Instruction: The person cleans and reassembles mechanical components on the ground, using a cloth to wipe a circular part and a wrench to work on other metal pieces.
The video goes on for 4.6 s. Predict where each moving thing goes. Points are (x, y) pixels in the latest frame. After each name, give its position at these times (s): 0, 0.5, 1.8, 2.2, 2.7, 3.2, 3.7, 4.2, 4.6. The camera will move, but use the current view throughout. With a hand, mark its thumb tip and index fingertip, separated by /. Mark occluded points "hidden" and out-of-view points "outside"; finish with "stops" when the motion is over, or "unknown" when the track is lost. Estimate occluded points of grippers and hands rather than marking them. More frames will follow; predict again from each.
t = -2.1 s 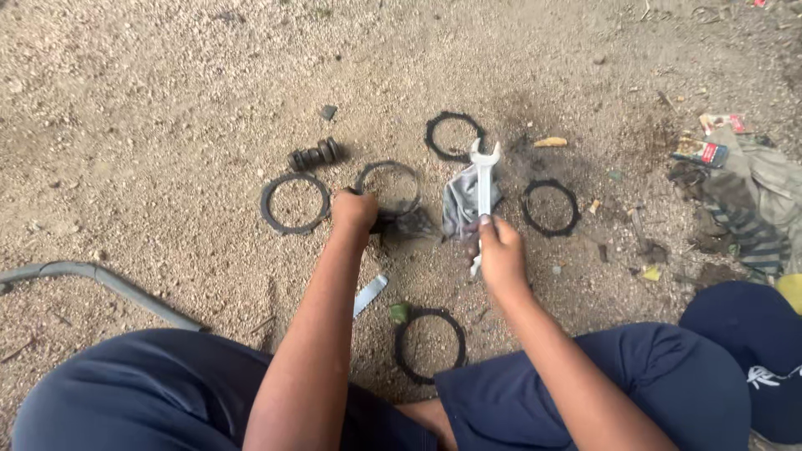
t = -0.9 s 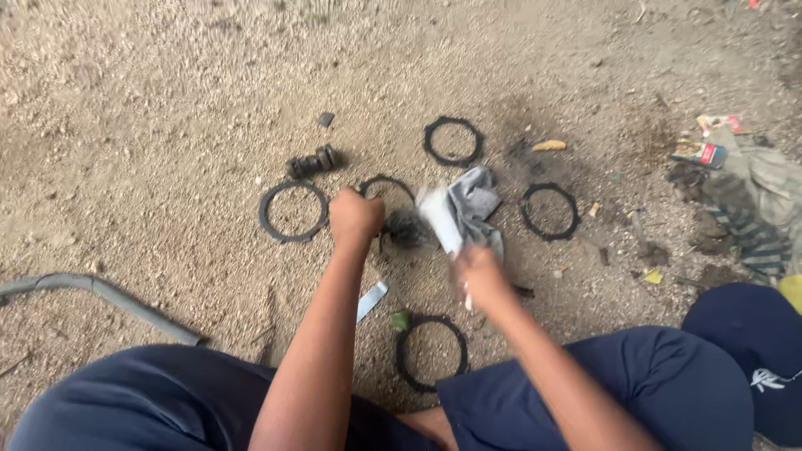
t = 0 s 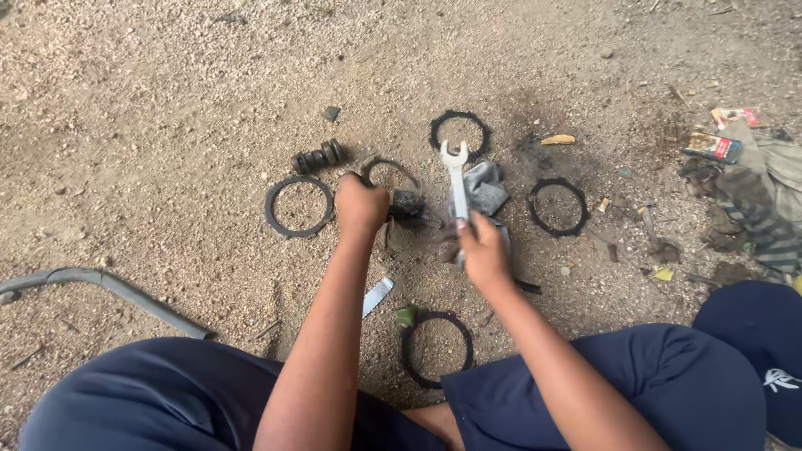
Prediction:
silver open-end wrench: (460, 205) (449, 230) (496, 206) (496, 206) (496, 206) (496, 206) (484, 204) (493, 229) (489, 241)
broken black clutch ring: (390, 187) (391, 188) (391, 188) (389, 187) (390, 166) (393, 183) stops
flat silver metal strip: (376, 297) (376, 297) (376, 297) (481, 246) (736, 108) (36, 235) stops
right hand: (461, 226)/(452, 219) (459, 236)/(452, 241) (403, 301)/(381, 284) (464, 268)/(453, 248) (752, 82)/(762, 68) (448, 237)/(453, 231) (484, 215)/(483, 195) (490, 239)/(497, 215) (483, 258)/(494, 245)

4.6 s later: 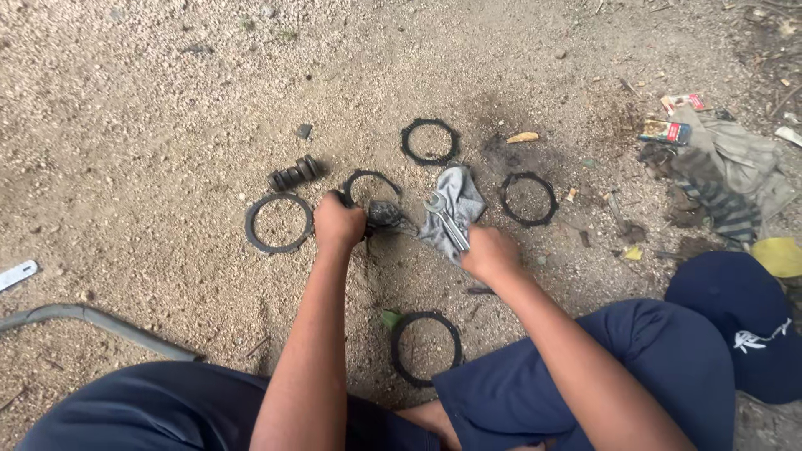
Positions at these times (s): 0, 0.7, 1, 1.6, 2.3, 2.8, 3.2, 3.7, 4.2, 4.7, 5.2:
silver open-end wrench: (459, 241) (454, 204) (469, 193) (419, 254) (412, 257) (443, 209) (454, 201) (480, 199) (421, 242) (399, 215) (420, 206)
left hand: (358, 205)/(346, 204) (349, 205)/(338, 205) (349, 205)/(338, 202) (345, 204)/(333, 202) (343, 205)/(331, 205) (347, 206)/(339, 206) (351, 201)/(335, 201) (347, 202)/(336, 198) (352, 196)/(338, 195) (86, 209)/(49, 180) (60, 259)/(21, 261)
right hand: (461, 258)/(471, 245) (459, 226)/(457, 225) (463, 217)/(461, 207) (424, 252)/(425, 248) (425, 257)/(426, 249) (442, 223)/(434, 230) (446, 225)/(441, 222) (459, 232)/(449, 231) (429, 252)/(428, 250) (419, 245)/(422, 248) (442, 227)/(438, 236)

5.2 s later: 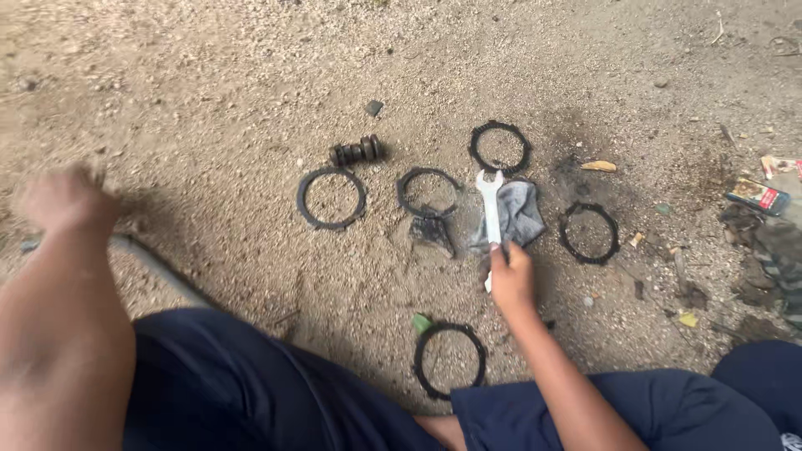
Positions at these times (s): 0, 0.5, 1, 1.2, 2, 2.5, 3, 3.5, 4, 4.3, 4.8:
silver open-end wrench: (493, 229) (551, 259) (527, 259) (500, 249) (515, 263) (502, 283) (464, 275) (461, 267) (453, 285) (518, 260) (498, 254)
broken black clutch ring: (429, 193) (429, 193) (431, 212) (428, 205) (406, 202) (402, 218) (406, 221) (401, 200) (406, 195) (402, 193) (400, 205)
left hand: (119, 197)/(83, 191) (266, 194)/(281, 158) (417, 221)/(390, 236) (419, 211)/(394, 230) (392, 218)/(390, 216) (393, 249)/(386, 233) (395, 253)/(382, 241) (390, 227)/(381, 216) (388, 217)/(378, 206) (391, 214)/(377, 203) (386, 218)/(378, 210)
right hand: (491, 247)/(485, 255) (545, 269)/(536, 271) (526, 269)/(514, 267) (499, 262)/(492, 258) (518, 281)/(513, 275) (506, 314)/(503, 304) (471, 295)/(472, 278) (472, 285)/(480, 268) (453, 300)/(454, 297) (502, 280)/(504, 266) (492, 278)/(499, 260)

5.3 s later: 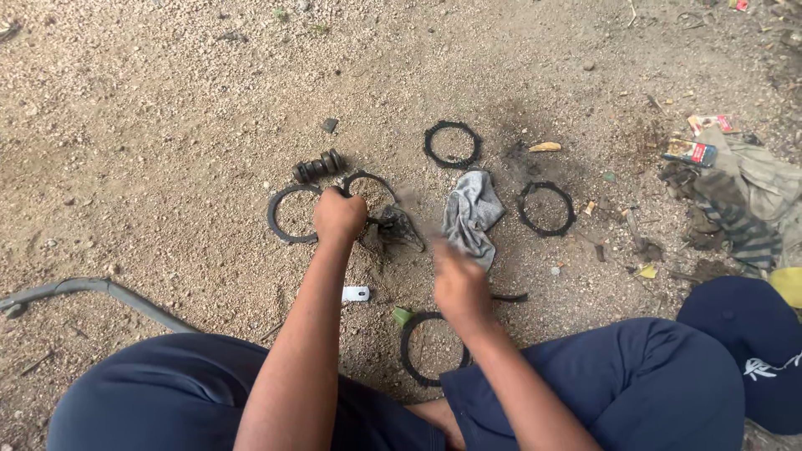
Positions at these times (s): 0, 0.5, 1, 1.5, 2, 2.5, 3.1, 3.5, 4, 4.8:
silver open-end wrench: (426, 236) (417, 238) (423, 236) (429, 244) (443, 243) (437, 233) (440, 242) (419, 240) (425, 230) (419, 237)
right hand: (442, 260)/(432, 224) (438, 270)/(421, 238) (439, 269)/(427, 238) (443, 254)/(430, 254) (438, 257)/(441, 244) (445, 259)/(450, 239) (442, 258)/(443, 236) (438, 263)/(429, 229) (443, 271)/(432, 230) (444, 270)/(423, 240)

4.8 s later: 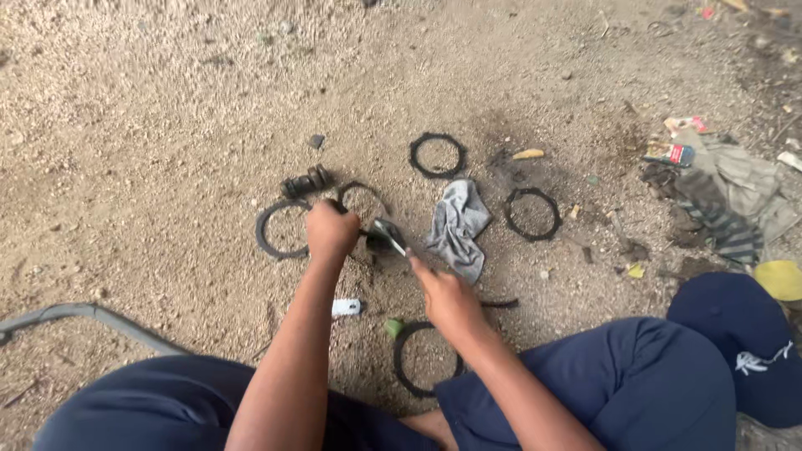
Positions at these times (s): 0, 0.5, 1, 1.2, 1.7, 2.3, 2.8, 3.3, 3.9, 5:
silver open-end wrench: (407, 254) (416, 249) (418, 238) (403, 259) (412, 262) (417, 236) (417, 247) (408, 255) (413, 263) (453, 235)
right hand: (433, 286)/(411, 258) (430, 268)/(421, 229) (431, 278)/(424, 245) (417, 287)/(408, 257) (435, 294)/(426, 263) (421, 277)/(426, 242) (429, 279)/(426, 248) (414, 280)/(415, 245) (421, 283)/(421, 256) (446, 266)/(444, 245)

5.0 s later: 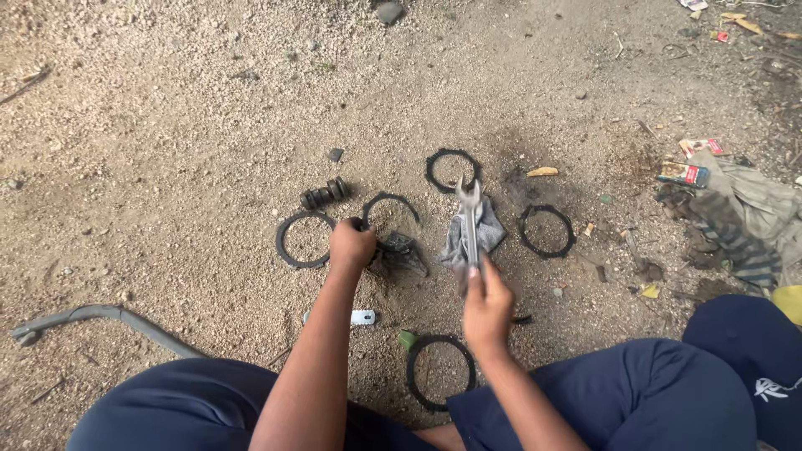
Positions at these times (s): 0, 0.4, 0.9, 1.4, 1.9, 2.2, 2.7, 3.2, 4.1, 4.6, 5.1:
silver open-end wrench: (472, 244) (500, 225) (510, 228) (488, 236) (446, 268) (470, 233) (475, 244) (464, 257) (422, 270) (447, 251) (471, 235)
broken black clutch ring: (391, 220) (391, 225) (385, 218) (380, 219) (386, 223) (384, 220) (386, 216) (395, 219) (383, 220) (382, 217) (364, 198)
left hand: (372, 228)/(363, 227) (367, 232)/(361, 227) (364, 226)/(355, 225) (365, 227)/(353, 229) (361, 228)/(357, 227) (361, 225)/(352, 227) (362, 223)/(358, 226) (369, 223)/(359, 225) (361, 215)/(355, 216) (356, 214)/(350, 214) (342, 198)/(334, 200)
right hand: (464, 275)/(463, 253) (482, 258)/(489, 232) (482, 259)/(486, 245) (469, 271)/(479, 254) (437, 280)/(441, 283) (471, 260)/(466, 262) (458, 267)/(457, 264) (449, 272)/(442, 272) (433, 280)/(430, 279) (451, 263)/(445, 261) (464, 259)/(461, 257)

